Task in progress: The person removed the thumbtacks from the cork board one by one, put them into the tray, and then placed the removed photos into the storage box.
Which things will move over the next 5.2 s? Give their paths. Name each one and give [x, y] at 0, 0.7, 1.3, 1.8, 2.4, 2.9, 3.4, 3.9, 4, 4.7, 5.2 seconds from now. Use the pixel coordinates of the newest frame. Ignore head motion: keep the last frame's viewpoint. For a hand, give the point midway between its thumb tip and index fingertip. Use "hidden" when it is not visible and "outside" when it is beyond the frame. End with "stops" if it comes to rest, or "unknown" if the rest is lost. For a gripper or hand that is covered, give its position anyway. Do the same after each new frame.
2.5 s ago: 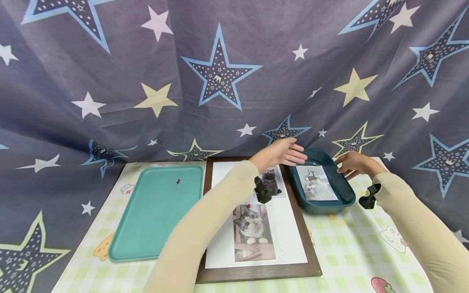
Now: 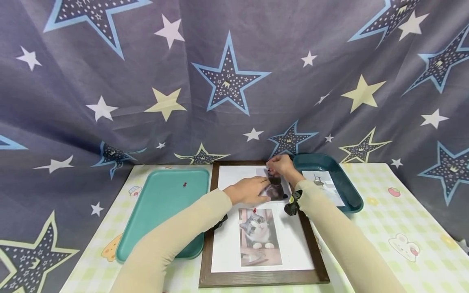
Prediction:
right hand: [262, 164] [261, 167] [262, 171] stops

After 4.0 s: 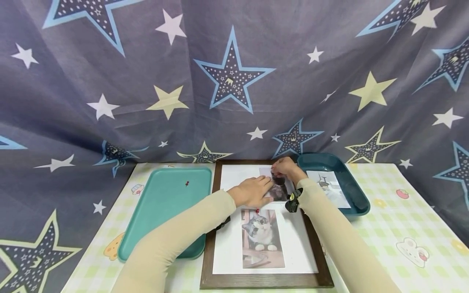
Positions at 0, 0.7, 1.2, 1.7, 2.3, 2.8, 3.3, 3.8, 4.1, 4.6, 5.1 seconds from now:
left hand: [267, 189] [267, 189] [267, 190] [267, 189] [266, 184] [266, 165] stops
right hand: [266, 170] [268, 173] [267, 172] [268, 172] [270, 178] [269, 188] stops

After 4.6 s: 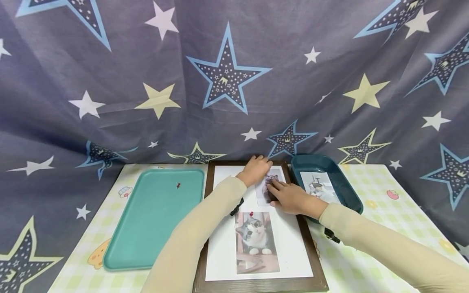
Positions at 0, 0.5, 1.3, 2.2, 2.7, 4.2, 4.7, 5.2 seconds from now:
red thumbtack: hidden hidden [265, 168] [265, 168] [264, 167] [263, 165] [262, 164] [261, 159]

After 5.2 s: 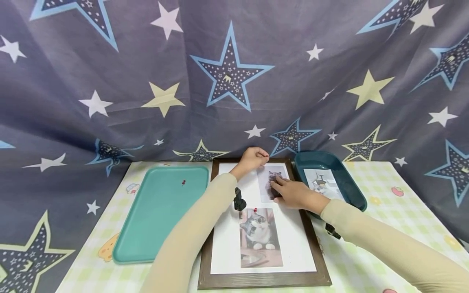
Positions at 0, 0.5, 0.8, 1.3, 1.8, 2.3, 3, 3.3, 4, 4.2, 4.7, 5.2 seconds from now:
red thumbtack: [265, 156] [248, 151] [235, 148] [213, 154] [198, 165] hidden hidden hidden hidden hidden hidden hidden
left hand: [262, 158] [245, 152] [231, 150] [209, 155] [194, 165] [187, 175] [184, 183] [184, 184] [184, 184] [185, 184] [185, 183] [187, 182]

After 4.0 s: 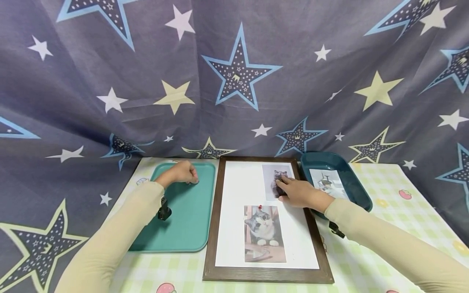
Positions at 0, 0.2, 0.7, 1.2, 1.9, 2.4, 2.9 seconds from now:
left hand: [192, 180] [192, 181] [193, 179] [195, 178] [210, 164] [242, 160] [256, 168]

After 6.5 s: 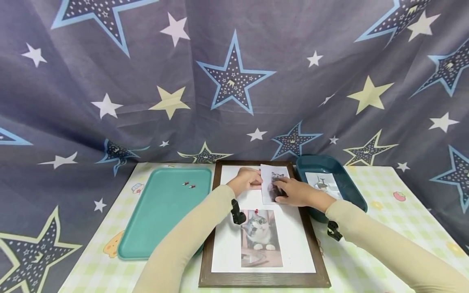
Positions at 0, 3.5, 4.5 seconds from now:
photo of a dark gray cat: [276, 185] [303, 154] [325, 160]
left hand: [257, 177] [281, 143] [303, 149]

